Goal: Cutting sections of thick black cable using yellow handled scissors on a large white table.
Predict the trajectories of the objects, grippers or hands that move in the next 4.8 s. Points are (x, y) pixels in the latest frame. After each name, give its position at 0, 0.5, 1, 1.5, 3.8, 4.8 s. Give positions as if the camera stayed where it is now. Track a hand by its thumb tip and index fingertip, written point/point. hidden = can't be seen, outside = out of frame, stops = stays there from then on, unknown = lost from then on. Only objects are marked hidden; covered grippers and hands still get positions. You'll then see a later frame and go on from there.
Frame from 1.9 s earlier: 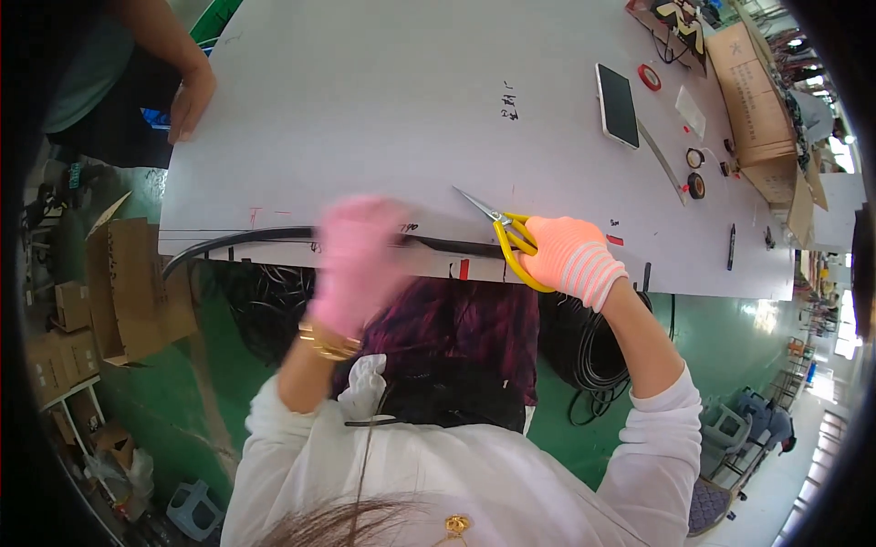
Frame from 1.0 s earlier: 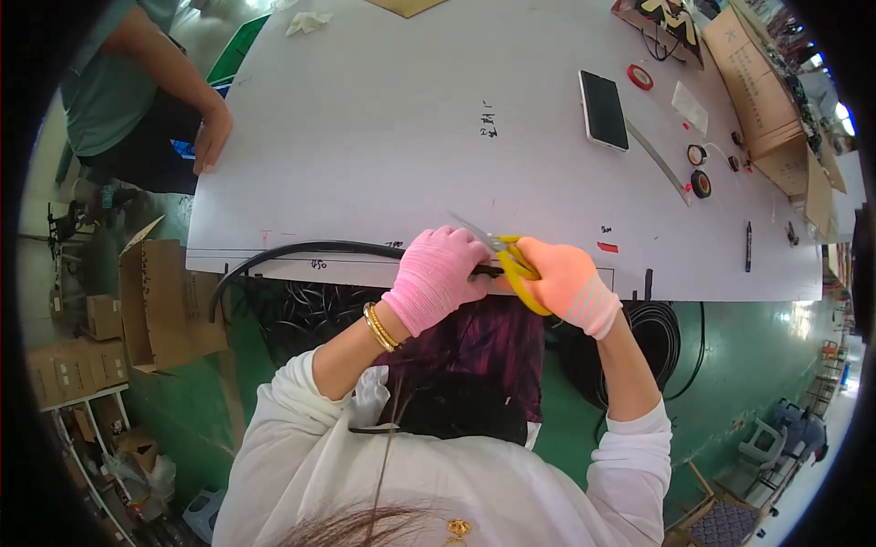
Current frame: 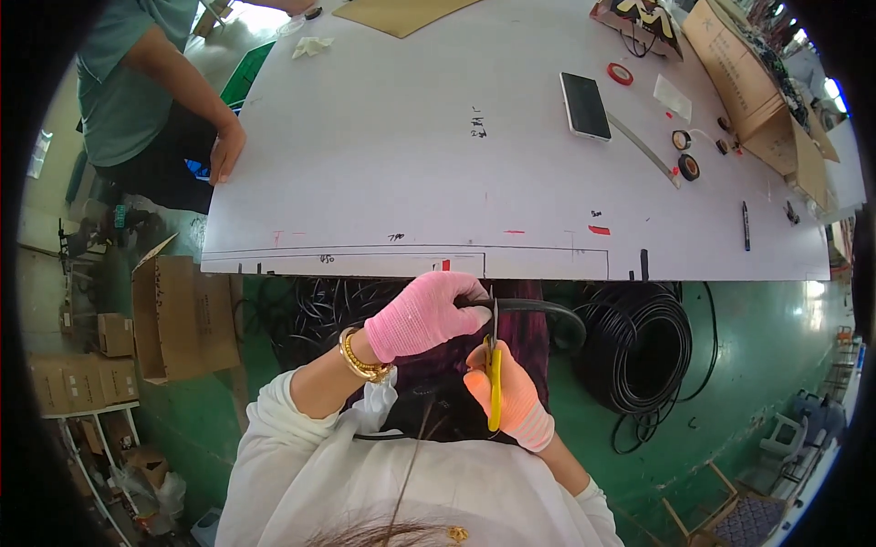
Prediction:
yellow-handled scissors: (494, 361) (493, 364) (496, 371) (526, 327) hidden (396, 302)
thick black cable: (520, 304) (514, 307) (523, 322) (483, 305) (718, 78) (309, 290)
left hand: (480, 315)/(476, 309) (472, 313)/(485, 295) (464, 325)/(506, 311) (380, 297)/(399, 273) outside/(304, 22) (230, 219)/(249, 257)
right hand: (456, 378)/(477, 362) (470, 367)/(473, 372) (464, 388)/(477, 389) (497, 343)/(514, 330) unknown

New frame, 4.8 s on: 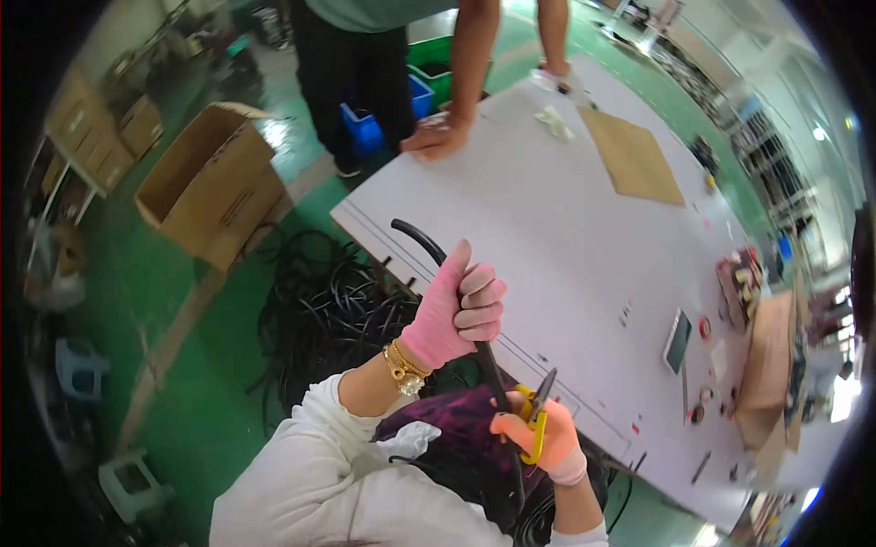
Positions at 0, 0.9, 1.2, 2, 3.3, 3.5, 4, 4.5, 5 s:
yellow-handled scissors: (535, 412) (513, 342) (502, 334) (498, 328) (497, 329) (496, 328) (487, 324) (486, 365) (593, 390)
thick black cable: (487, 362) (456, 295) (442, 288) (437, 283) (438, 286) (437, 285) (433, 289) (432, 306) (496, 346)
left hand: (461, 239)/(457, 292) (445, 252)/(421, 254) (426, 234)/(404, 241) (415, 231)/(401, 239) (408, 227)/(391, 240) (408, 228)/(392, 240) (409, 233)/(397, 232) (392, 220)/(378, 219) (377, 211)/(358, 213)
right hand: (502, 424)/(501, 407) (504, 350)/(508, 336) (494, 342)/(509, 336) (486, 337)/(507, 328) (486, 338)/(505, 329) (487, 337)/(505, 328) (473, 334)/(491, 323) (480, 382)/(492, 365) (581, 413)/(588, 408)

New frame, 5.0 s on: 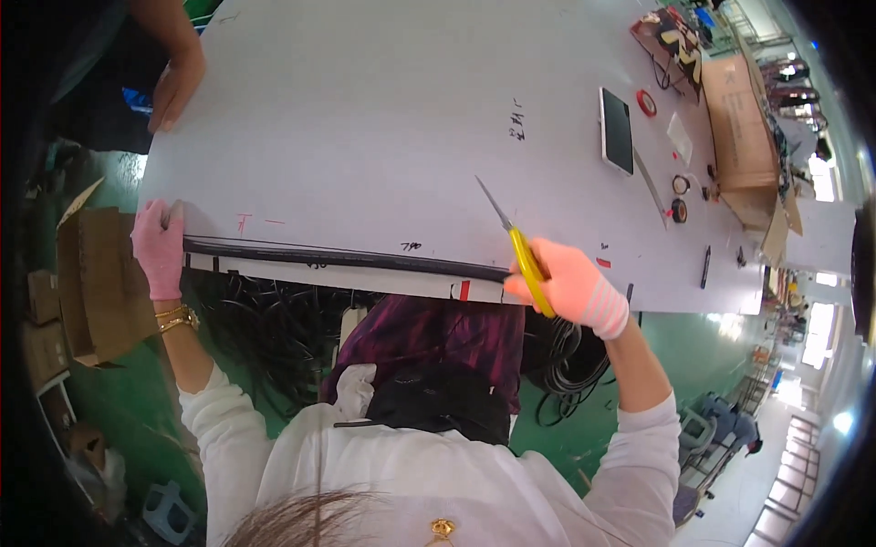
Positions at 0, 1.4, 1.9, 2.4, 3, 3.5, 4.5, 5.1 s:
yellow-handled scissors: (519, 246) (500, 241) (488, 233) (488, 233) (592, 332) (481, 362) (480, 377) (534, 335)
thick black cable: (356, 258) (372, 257) (377, 265) (383, 267) (505, 284) (530, 316) (544, 325) (484, 338)
left hand: (177, 203)/(161, 223) (171, 199)/(158, 217) (485, 284)/(487, 257) (484, 274)/(477, 250) (469, 285)/(461, 268) (484, 329)/(474, 317) (480, 346)/(517, 334) (300, 309)/(307, 263)
right hand: (513, 285)/(524, 272) (520, 268)/(537, 256) (508, 265)/(523, 251) (504, 264)/(521, 250) (543, 340)/(544, 337) (449, 384)/(460, 368) (452, 395)/(464, 398) (510, 353)/(535, 339)

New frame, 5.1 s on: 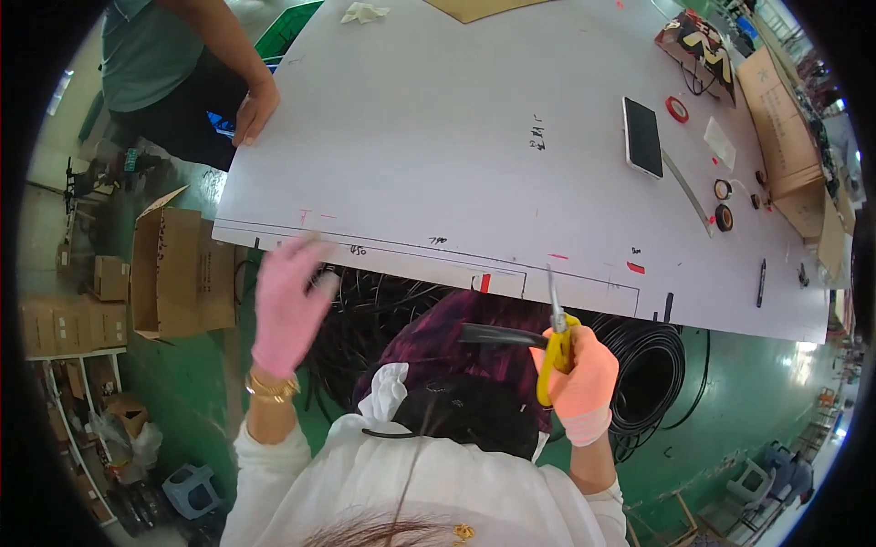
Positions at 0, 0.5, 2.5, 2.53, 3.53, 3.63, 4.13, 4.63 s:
yellow-handled scissors: (557, 336) (580, 352) (336, 227) (334, 224) (317, 215) (318, 215) (318, 221) (572, 317)
thick black cable: (506, 336) (385, 298) (305, 239) (305, 238) (295, 231) (296, 231) (292, 236) (359, 282)
left hand: (334, 285)/(343, 246) (204, 232)/(209, 247) (279, 204)/(273, 212) (280, 202)/(273, 212) (269, 199)/(263, 216) (269, 201)/(263, 217) (268, 204)/(261, 218) (247, 214)/(241, 222)
right hand: (532, 353)/(558, 340) (569, 359)/(585, 351) (337, 246)/(339, 228) (336, 244)/(339, 226) (318, 237)/(319, 222) (319, 237)/(321, 223) (321, 248)/(325, 233) (544, 354)/(546, 337)

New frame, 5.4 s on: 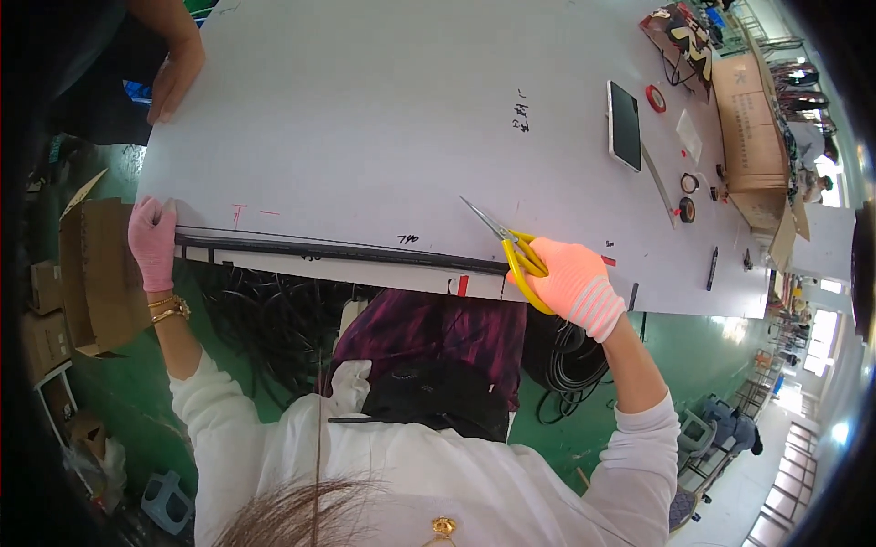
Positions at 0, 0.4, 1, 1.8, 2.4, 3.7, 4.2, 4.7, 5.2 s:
yellow-handled scissors: (511, 246) (506, 244) (498, 238) (589, 345) (473, 364) (472, 376) (535, 332) (411, 319) (397, 263)
thick black cable: (356, 252) (352, 251) (371, 239) (505, 285) (526, 317) (544, 340) (493, 331) (344, 294) (247, 231)
left hand: (169, 201)/(154, 223) (166, 199)/(155, 218) (489, 276)/(486, 251) (464, 288)/(456, 272) (478, 332)/(466, 316) (477, 355)/(521, 337) (432, 359)/(477, 327) (326, 296)/(329, 291) (167, 210)/(141, 208)
right hand: (512, 272)/(537, 263) (518, 267)/(538, 258) (507, 261)/(527, 251) (540, 343)/(544, 332) (438, 387)/(452, 367) (444, 392)/(460, 391) (512, 339)/(539, 331) (413, 347)/(432, 327) (398, 278)/(406, 262)

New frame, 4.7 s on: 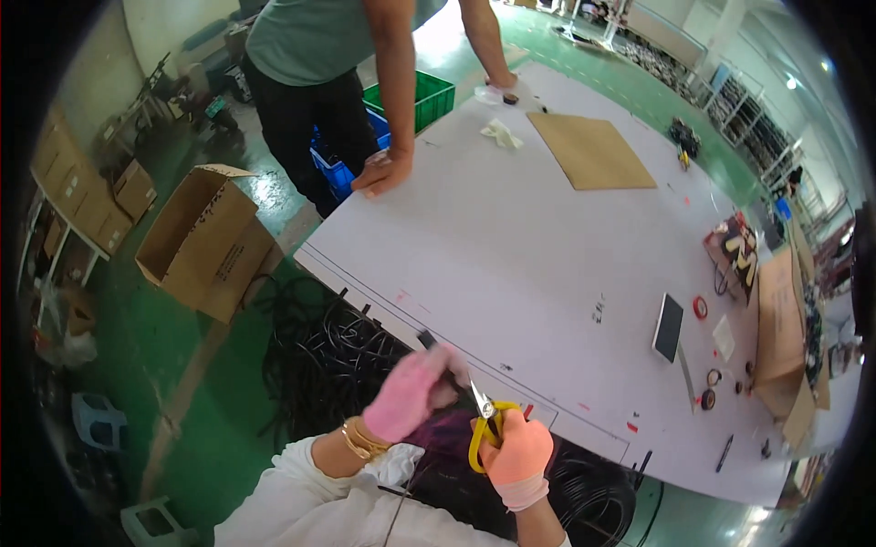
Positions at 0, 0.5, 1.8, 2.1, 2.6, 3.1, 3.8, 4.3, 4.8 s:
yellow-handled scissors: (487, 414) (489, 379) (479, 359) (476, 360) (474, 358) (509, 408) (564, 400) (562, 398) (555, 390)
thick black cable: (456, 377) (399, 309) (406, 311) (408, 313) (404, 310) (417, 343) (464, 363) (468, 361) (473, 357)
left hand: (450, 370)/(452, 369) (338, 255)/(317, 237) (369, 260)/(356, 272) (367, 258)/(355, 272) (364, 259)/(355, 270) (348, 260)/(337, 262) (337, 249)/(316, 254) (356, 258)/(348, 255) (540, 413)/(547, 397)
right hand: (479, 435)/(500, 424) (484, 390)/(497, 379) (470, 366)/(481, 354) (473, 366)/(479, 352) (468, 368)/(480, 354) (502, 422)/(514, 408) (560, 414)/(582, 417) (567, 410)/(579, 411) (558, 405)/(573, 408)

